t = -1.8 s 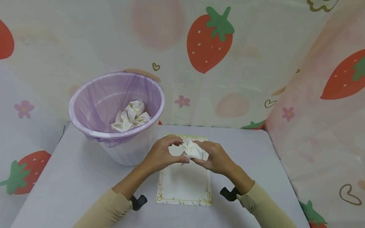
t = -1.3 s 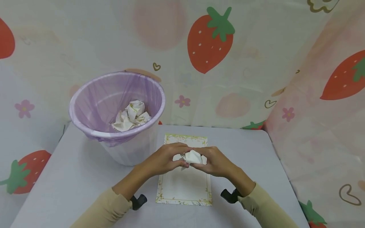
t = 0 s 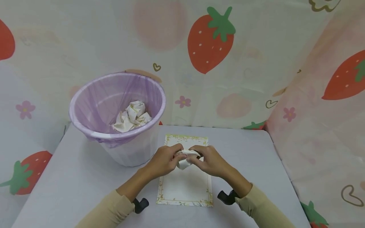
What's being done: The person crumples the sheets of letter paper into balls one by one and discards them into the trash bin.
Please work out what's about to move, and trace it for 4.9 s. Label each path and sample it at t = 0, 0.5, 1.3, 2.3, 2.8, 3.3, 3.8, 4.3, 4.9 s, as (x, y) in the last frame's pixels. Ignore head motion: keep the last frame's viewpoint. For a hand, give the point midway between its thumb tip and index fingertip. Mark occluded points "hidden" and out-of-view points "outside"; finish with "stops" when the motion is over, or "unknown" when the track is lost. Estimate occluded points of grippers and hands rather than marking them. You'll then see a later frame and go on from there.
crumpled white letter paper ball: (187, 158) (188, 150) (184, 147) (185, 152) (184, 153) (185, 154) (184, 154) (190, 149) (205, 133)
left hand: (182, 154) (180, 146) (181, 145) (183, 147) (183, 148) (187, 152) (186, 152) (181, 146) (161, 136)
right hand: (184, 155) (182, 149) (183, 145) (185, 149) (186, 151) (186, 152) (187, 154) (190, 148) (203, 135)

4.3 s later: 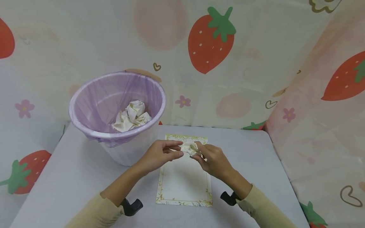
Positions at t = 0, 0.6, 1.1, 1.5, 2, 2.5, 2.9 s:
crumpled white letter paper ball: (189, 149) (204, 133) (211, 121) (206, 104) (188, 88) (156, 91) (140, 97)
left hand: (181, 146) (161, 135) (133, 134) stops
right hand: (190, 148) (203, 135) (208, 125) (203, 110) (188, 95) (157, 93) (148, 91)

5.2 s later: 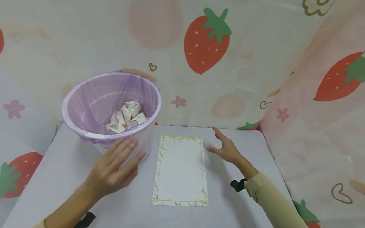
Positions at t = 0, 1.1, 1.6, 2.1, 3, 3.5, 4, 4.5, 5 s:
gold-bordered letter paper sheet: (181, 169) (181, 169) (182, 169) (183, 170) (182, 173) (185, 176) (187, 177) (186, 178) (182, 179)
left hand: (141, 154) (162, 156) (161, 153) (162, 158) (162, 156) (164, 153) (165, 150) stops
right hand: (205, 136) (204, 144) (202, 145) (204, 147) (207, 135) (211, 143) (204, 157) (199, 161) (199, 162)

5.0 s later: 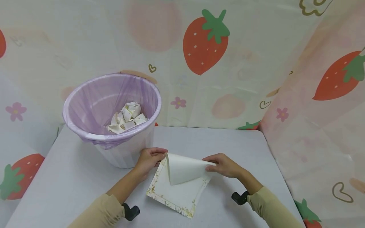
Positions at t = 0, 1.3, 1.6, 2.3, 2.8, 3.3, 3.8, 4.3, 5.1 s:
gold-bordered letter paper sheet: (182, 179) (179, 176) (177, 175) (179, 174) (178, 173) (179, 175) (183, 173) (186, 170) (182, 175)
left hand: (165, 150) (170, 154) (170, 153) (174, 153) (173, 153) (171, 152) (177, 155) (181, 150) (184, 153)
right hand: (199, 162) (191, 159) (190, 157) (189, 151) (189, 151) (187, 155) (190, 150) (193, 144) (187, 148)

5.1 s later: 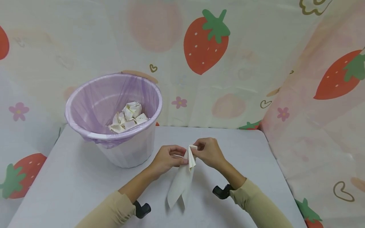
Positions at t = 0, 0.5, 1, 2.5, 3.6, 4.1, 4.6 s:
gold-bordered letter paper sheet: (183, 175) (183, 179) (182, 179) (195, 181) (188, 181) (186, 181) (185, 173)
right hand: (188, 147) (185, 151) (183, 150) (187, 153) (186, 165) (187, 167) (187, 162)

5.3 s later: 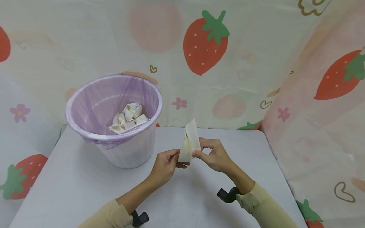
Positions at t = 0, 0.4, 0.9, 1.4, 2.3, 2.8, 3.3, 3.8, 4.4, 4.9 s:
gold-bordered letter paper sheet: (189, 142) (188, 141) (189, 135) (186, 132) (187, 143) (185, 147) (185, 151) (186, 151) (184, 153) (186, 163)
left hand: (183, 150) (185, 153) (182, 149) (180, 144) (184, 152) (182, 149) (180, 148) (182, 151) (180, 152) (183, 161)
right hand: (189, 152) (189, 151) (187, 147) (186, 139) (181, 148) (181, 149) (184, 149) (184, 148) (191, 147) (192, 155)

